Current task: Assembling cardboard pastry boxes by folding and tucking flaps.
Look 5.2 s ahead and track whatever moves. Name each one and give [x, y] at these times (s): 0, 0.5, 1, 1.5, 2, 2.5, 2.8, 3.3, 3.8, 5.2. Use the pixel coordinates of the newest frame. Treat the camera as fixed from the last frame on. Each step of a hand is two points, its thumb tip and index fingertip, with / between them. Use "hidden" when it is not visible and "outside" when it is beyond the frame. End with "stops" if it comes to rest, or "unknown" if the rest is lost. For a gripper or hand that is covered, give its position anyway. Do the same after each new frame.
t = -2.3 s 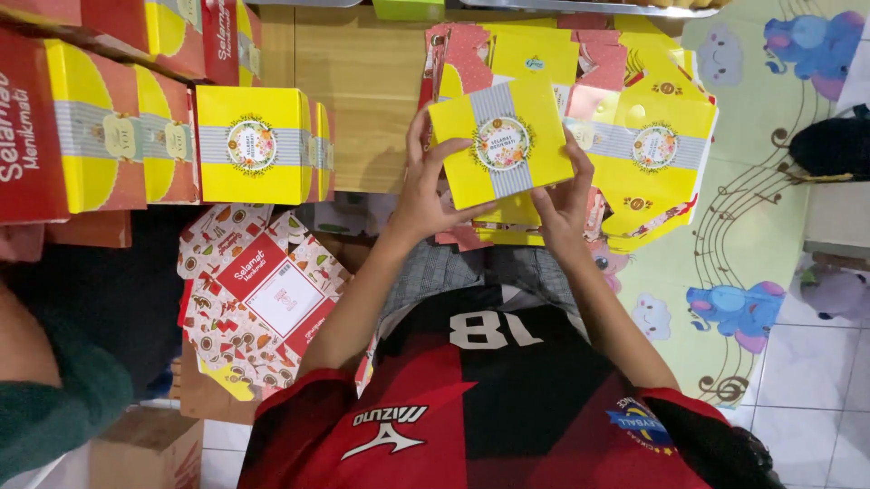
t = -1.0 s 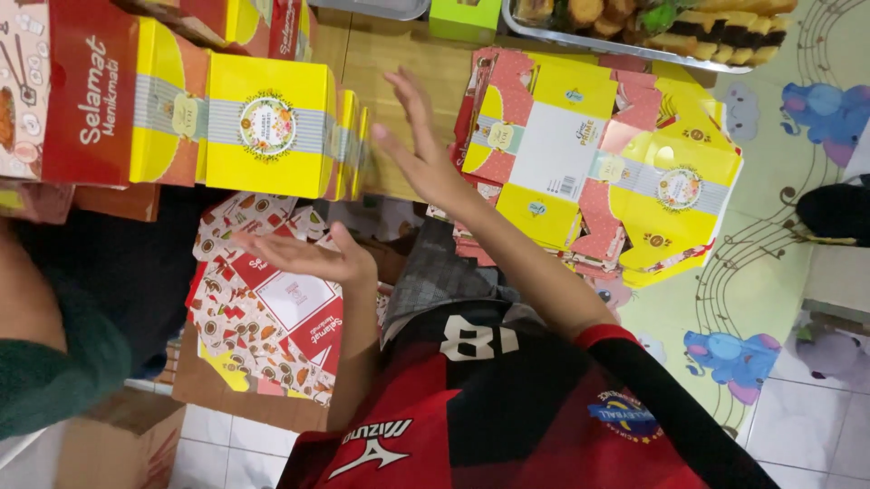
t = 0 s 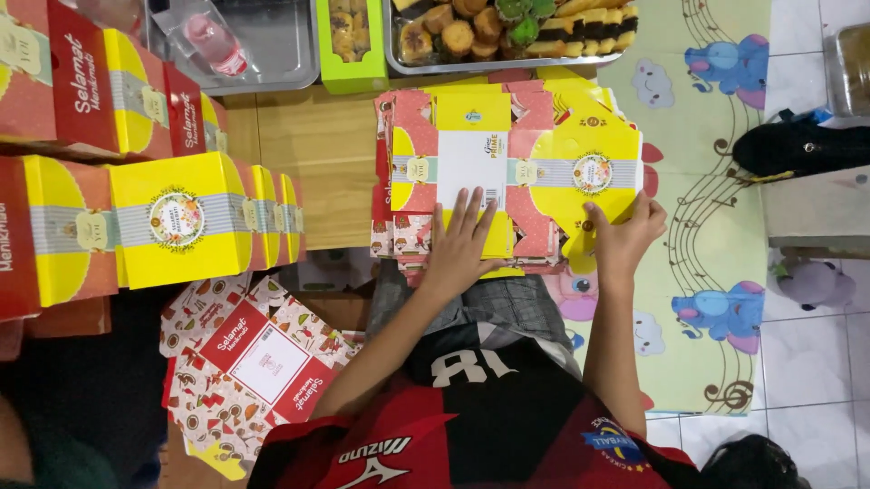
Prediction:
yellow box blank with white inside: [514, 171] [515, 175] [521, 176] [501, 231] [476, 179] [486, 197] [494, 200] [471, 169] [472, 169] [475, 179]
left hand: [508, 259]/[498, 202] [514, 262]/[504, 207] [472, 231]/[474, 200] [380, 225]/[381, 201] [408, 195]/[410, 194] [422, 226]/[424, 218] [450, 229]/[458, 224] [405, 214]/[383, 186] [386, 132]/[365, 125] [388, 166]/[381, 154]
right hand: [587, 206]/[638, 192] [617, 205]/[644, 183] [625, 280]/[639, 190] [541, 244]/[576, 204] [540, 206]/[596, 160] [546, 192]/[543, 172] [535, 212]/[522, 197] [550, 200]/[567, 170] [553, 121]/[571, 115] [556, 157]/[555, 149]

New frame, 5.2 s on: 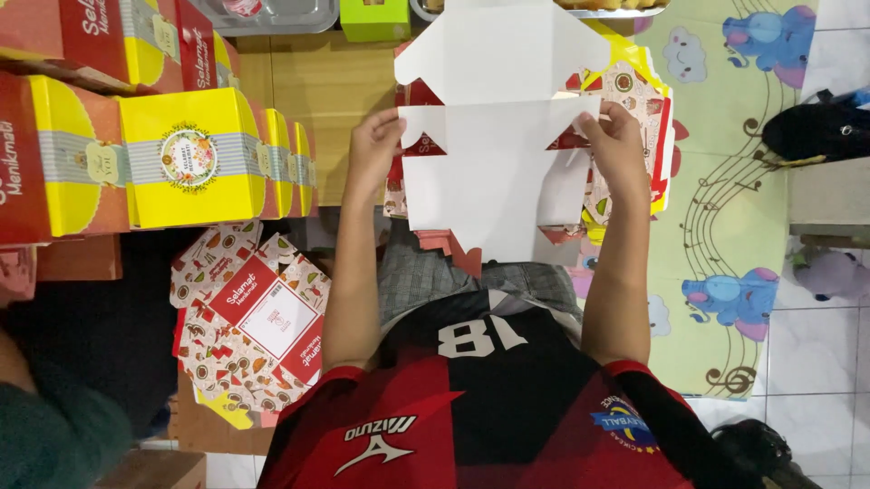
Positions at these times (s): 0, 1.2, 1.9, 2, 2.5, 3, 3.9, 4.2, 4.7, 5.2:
yellow box blank with white inside: [495, 136] [490, 149] [495, 149] [494, 146] [488, 146] [488, 144] [490, 141] [489, 146] [488, 143] [501, 85]
left hand: [403, 122]/[396, 110] [467, 118]/[474, 86] [428, 155]/[393, 142] [434, 155]/[402, 138] [488, 166]/[487, 139] [485, 166]/[488, 137] [409, 196]/[397, 172] [422, 206]/[406, 190] [411, 200]/[404, 184] [423, 125]/[411, 111]
right hand: [582, 117]/[580, 108] [517, 109]/[510, 85] [562, 146]/[584, 131] [562, 144]/[581, 125] [495, 166]/[505, 135] [492, 166]/[502, 134] [566, 206]/[589, 178] [554, 196]/[592, 165] [542, 70]/[534, 56] [577, 37]/[600, 3]

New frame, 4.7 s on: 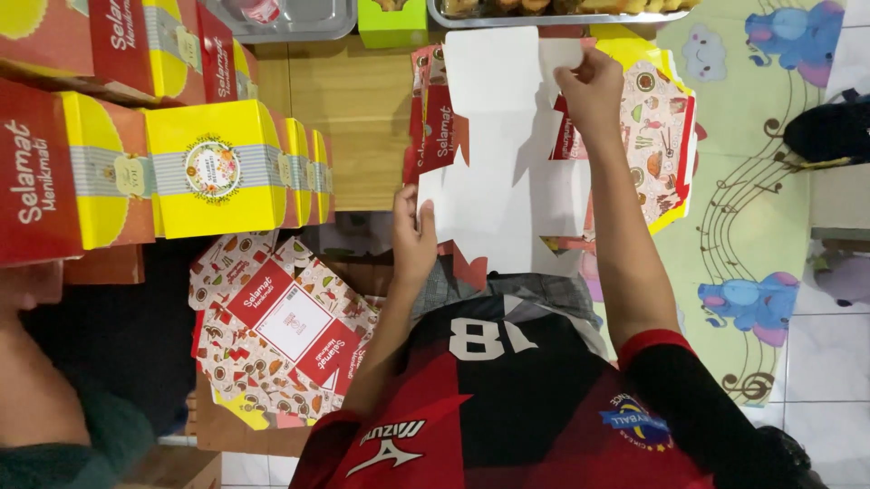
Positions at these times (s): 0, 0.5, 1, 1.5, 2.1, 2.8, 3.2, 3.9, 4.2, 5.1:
yellow box blank with white inside: [506, 147] [519, 88] [514, 106] [505, 106] stops
left hand: [427, 204]/[419, 188] [439, 129]/[427, 114] [473, 146]/[461, 115] [503, 173]/[498, 140] [503, 173]/[500, 143] [496, 163]/[498, 132] [457, 226]/[456, 206] [491, 234]/[495, 216] [489, 232]/[496, 208] [479, 232]/[486, 203]
right hand: [562, 72]/[553, 58] [598, 39]/[624, 4] [585, 163]/[582, 136] [519, 188]/[511, 163] [517, 180]/[517, 152] [523, 185]/[519, 147] [591, 221]/[607, 199] [495, 250]/[515, 206] [499, 250]/[525, 204] [509, 244]/[525, 209]

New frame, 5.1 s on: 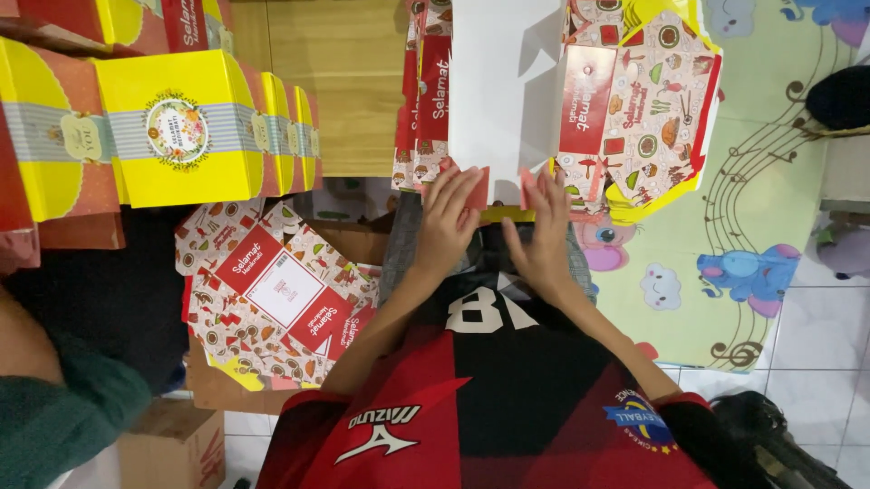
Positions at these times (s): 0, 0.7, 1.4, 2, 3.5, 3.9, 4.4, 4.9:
yellow box blank with white inside: [506, 60] [503, 63] [501, 67] [503, 53] [508, 65] [511, 53] [507, 85] [502, 130]
left hand: [475, 203]/[483, 173] [410, 206]/[438, 191] [465, 207]/[463, 189] [459, 120]/[455, 107] [465, 101]/[473, 82] [456, 40]/[456, 17] [443, 111]/[453, 85] [453, 155]/[447, 159]
right hand: [506, 217]/[525, 180] [587, 213]/[554, 197] [528, 212]/[513, 197] [527, 142]/[530, 108] [586, 71]/[600, 44] [573, 39]/[565, 32] [576, 110]/[578, 83] [553, 138]/[561, 118]

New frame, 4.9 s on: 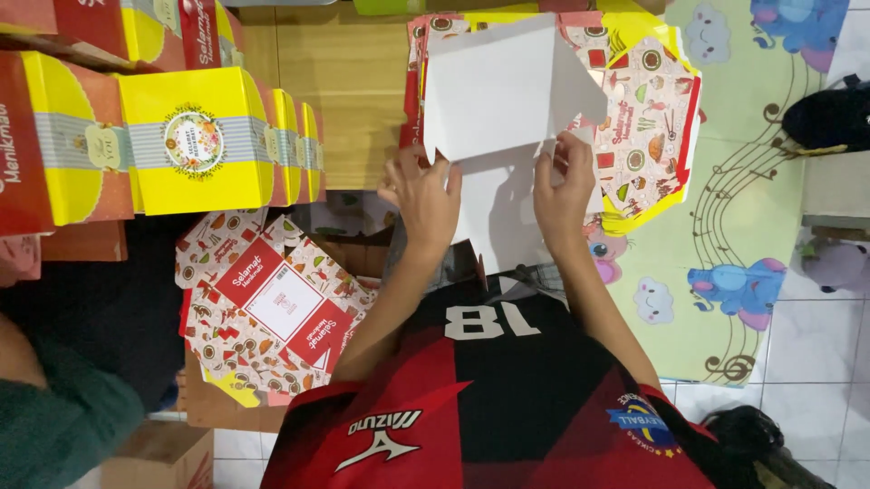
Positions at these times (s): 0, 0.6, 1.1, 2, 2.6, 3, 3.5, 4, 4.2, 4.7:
yellow box blank with white inside: [500, 147] [503, 165] [505, 161] [507, 176] [508, 184] [512, 193] [512, 193] [506, 199] stops
left hand: [453, 171]/[448, 174] [451, 181]/[455, 188] [452, 173]/[454, 175] [449, 182]/[444, 171] [451, 183]/[452, 173] [467, 178]/[469, 169] [439, 189]/[472, 168] [428, 202]/[464, 188] [428, 201]/[464, 188] [443, 182]/[469, 159]
right hand: [548, 154]/[556, 136] [550, 176]/[553, 161] [559, 177]/[555, 152] [550, 182]/[548, 165] [565, 181]/[559, 166] [565, 182]/[542, 165] [548, 194]/[537, 161] [563, 187]/[537, 170] [569, 187]/[537, 177] [571, 168]/[540, 157]

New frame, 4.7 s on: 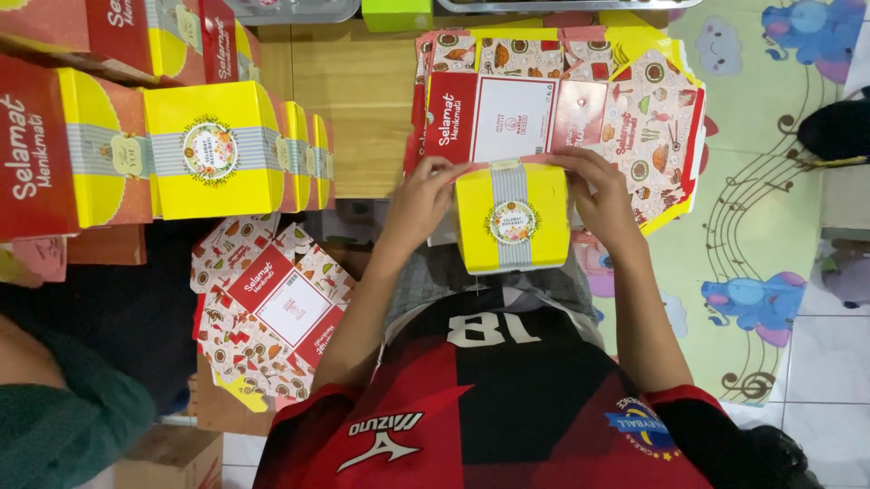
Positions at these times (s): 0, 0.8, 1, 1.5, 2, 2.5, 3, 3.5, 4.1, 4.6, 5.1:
yellow box blank with white inside: [510, 206] [523, 167] [522, 166] [520, 163] [517, 157] [515, 169] [510, 179] [509, 178] [511, 173] [511, 166] [513, 165]
left hand: [448, 186]/[473, 163] [477, 160]/[476, 107] [481, 150]/[472, 108] [448, 135]/[451, 105] [482, 134]/[456, 87] [447, 156]/[485, 150] [456, 171]/[485, 169] [453, 171]/[485, 170] [449, 168]/[484, 162] [461, 154]/[484, 136] [466, 157]/[484, 135]
right hand: [573, 171]/[542, 160] [562, 142]/[557, 126] [576, 124]/[563, 124] [594, 108]/[600, 98] [570, 111]/[590, 65] [563, 143]/[544, 134] [553, 165]/[534, 153] [554, 162]/[535, 152] [551, 149]/[544, 127] [558, 121]/[562, 109] [551, 118]/[558, 106]

